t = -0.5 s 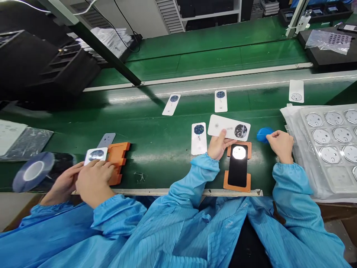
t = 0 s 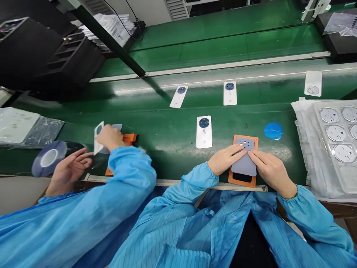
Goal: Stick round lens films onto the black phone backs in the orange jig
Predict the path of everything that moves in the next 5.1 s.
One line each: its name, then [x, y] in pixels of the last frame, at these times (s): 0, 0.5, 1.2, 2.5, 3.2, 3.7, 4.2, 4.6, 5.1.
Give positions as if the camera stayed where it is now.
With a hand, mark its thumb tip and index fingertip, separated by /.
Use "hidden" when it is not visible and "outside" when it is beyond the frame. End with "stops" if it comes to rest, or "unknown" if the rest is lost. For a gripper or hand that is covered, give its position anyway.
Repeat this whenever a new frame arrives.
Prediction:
white phone back cover: [244, 156] [245, 157] [244, 161] [245, 160] [244, 152] [229, 155] [241, 151] [246, 172] [243, 175]
left hand: [238, 157]/[248, 153] [237, 158]/[245, 153] [235, 159]/[241, 153] [235, 164]/[241, 157] [247, 150]/[249, 147] [260, 152]/[253, 156] unknown
right hand: [257, 160]/[247, 155] [260, 160]/[250, 155] [252, 162]/[246, 149] [251, 169]/[247, 151] [257, 149]/[248, 146] [255, 165]/[254, 167] [258, 173]/[260, 172] [254, 177]/[258, 181] [251, 176]/[259, 180]

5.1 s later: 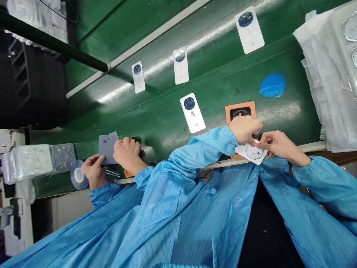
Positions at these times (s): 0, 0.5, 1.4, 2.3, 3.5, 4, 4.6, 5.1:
white phone back cover: [243, 149] [246, 152] [244, 154] [274, 143] [232, 75] outside stops
white phone back cover: [249, 30] [249, 30] [249, 30] [249, 30] [249, 30] [245, 41] [240, 55] [195, 54]
round lens film: [254, 151] [255, 154] [255, 154] hidden hidden outside stops
round blue protective film: [245, 19] [245, 19] [245, 19] [245, 19] [245, 19] hidden hidden [216, 75]
left hand: [252, 145]/[253, 136] [253, 145]/[253, 139] [256, 147]/[252, 139] [274, 144]/[270, 137] [235, 83]/[228, 83] [160, 24]/[167, 35] [233, 63]/[231, 41] [212, 61]/[215, 67]
right hand: [253, 146]/[263, 148] [254, 147]/[262, 148] [254, 149]/[262, 149] [286, 145]/[286, 148] [257, 89]/[253, 89] unknown

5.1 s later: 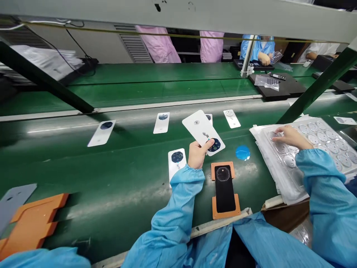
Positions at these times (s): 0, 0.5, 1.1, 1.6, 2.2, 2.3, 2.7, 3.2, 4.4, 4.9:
white phone back cover: [203, 132] [197, 148] [191, 150] [200, 148] [218, 156] [218, 156] [226, 155] [222, 175] [226, 187] [249, 167]
round lens film: [278, 135] [251, 152] [223, 172] [223, 174] [225, 173] [225, 173] hidden hidden hidden [231, 171]
round blue protective film: [214, 144] [207, 159] [204, 160] [213, 154] [228, 152] [229, 152] [236, 152] [243, 152] stops
left hand: [214, 139]/[212, 140] [207, 151]/[205, 150] [204, 151]/[200, 150] [210, 152]/[211, 153] [219, 159]/[224, 152] [219, 159]/[224, 152] [228, 163]/[228, 152] [218, 177]/[224, 168] [218, 196]/[223, 183] [230, 177]/[224, 165]
right hand: [272, 139]/[276, 135] [255, 174]/[251, 159] [223, 169]/[233, 171] [223, 167]/[228, 167] [228, 156]/[227, 157] [228, 156]/[227, 158] [229, 155]/[227, 157] [247, 161]/[246, 159] [237, 193]/[226, 178] [246, 171]/[242, 167]

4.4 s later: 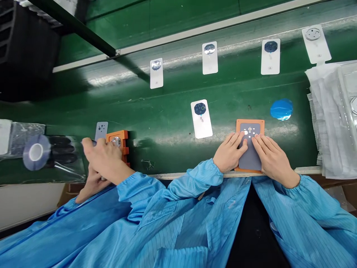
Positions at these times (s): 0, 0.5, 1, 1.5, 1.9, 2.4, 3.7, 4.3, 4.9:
white phone back cover: [250, 147] [293, 131] [288, 137] [286, 91] [261, 59] [275, 55] stops
white phone back cover: [271, 57] [271, 57] [271, 57] [271, 57] [271, 57] outside [208, 113] [209, 117] [240, 122]
round lens film: hidden [261, 132] [262, 116] [262, 96] [245, 57] [262, 54] stops
round lens film: hidden hidden hidden hidden hidden hidden [289, 147] [250, 133] [250, 136]
round blue protective film: [271, 47] [271, 47] [271, 47] [271, 47] [271, 47] outside [228, 129] [223, 131] [256, 118]
left hand: [239, 153]/[247, 143] [258, 140]/[253, 123] [278, 143]/[277, 142] [255, 112]/[248, 107] [245, 111]/[244, 113] [240, 109]/[240, 104] [226, 117]/[219, 118] [222, 118]/[218, 117] [244, 123]/[248, 120]
right hand: [261, 154]/[251, 138] [282, 136]/[277, 130] [283, 134]/[280, 135] [278, 96]/[275, 94] [271, 64]/[295, 45] [309, 11]/[309, 18] [294, 150]/[287, 145] [251, 128]/[254, 128] [252, 123]/[252, 124]

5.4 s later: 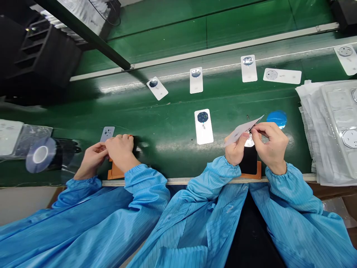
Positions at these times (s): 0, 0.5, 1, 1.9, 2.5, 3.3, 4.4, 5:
white phone back cover: [244, 130] [254, 127] [255, 126] [251, 149] [250, 152] [250, 152] [240, 70] [240, 70]
white phone back cover: [249, 69] [249, 69] [249, 69] [249, 69] [249, 69] [249, 69] [275, 58] [271, 64]
round blue protective film: [255, 124] hidden hidden [275, 120] stops
round blue protective film: [248, 60] [248, 60] [248, 60] [248, 60] [248, 60] [248, 60] [272, 48] hidden
left hand: [246, 133]/[250, 126] [254, 140]/[254, 122] [255, 142]/[255, 122] [242, 151]/[253, 144] [241, 148]/[245, 144] [240, 156]/[247, 142] [242, 111]/[243, 112] [243, 107]/[235, 94]
right hand: [255, 130]/[251, 132] [255, 127]/[252, 127] [258, 127]/[254, 127] [270, 145]/[262, 136] [257, 150]/[250, 140] [261, 159]/[249, 150] [271, 72]/[286, 61] [282, 66]/[279, 65]

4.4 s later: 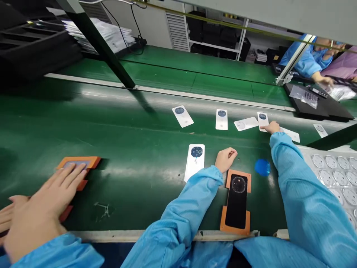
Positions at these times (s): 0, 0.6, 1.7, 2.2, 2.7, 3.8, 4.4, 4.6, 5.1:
white phone back cover: [263, 121] [265, 131] [233, 150] [227, 150] [228, 147] [238, 152] [242, 156] [241, 152] [250, 191]
round lens film: hidden hidden [324, 162] [247, 188] [241, 186] [240, 185] [240, 185] [240, 185] hidden
round blue protective film: [262, 116] hidden [240, 157] [233, 159] [235, 156] [248, 153] [249, 151] [252, 151] [269, 171]
left hand: [236, 154]/[237, 155] [238, 152]/[233, 140] [238, 153]/[234, 151] [237, 151]/[232, 150] [237, 147]/[233, 148] [242, 153]/[243, 151] [246, 158]/[247, 154] [240, 150]/[242, 148] [239, 186]/[246, 177]
right hand: [258, 127]/[268, 123] [269, 130]/[267, 128] [320, 161]/[324, 157] [250, 187]/[252, 191] [240, 184]/[250, 188] [245, 155]/[246, 155] [248, 154]/[247, 155] [256, 155]/[256, 156] [262, 185]/[259, 173]

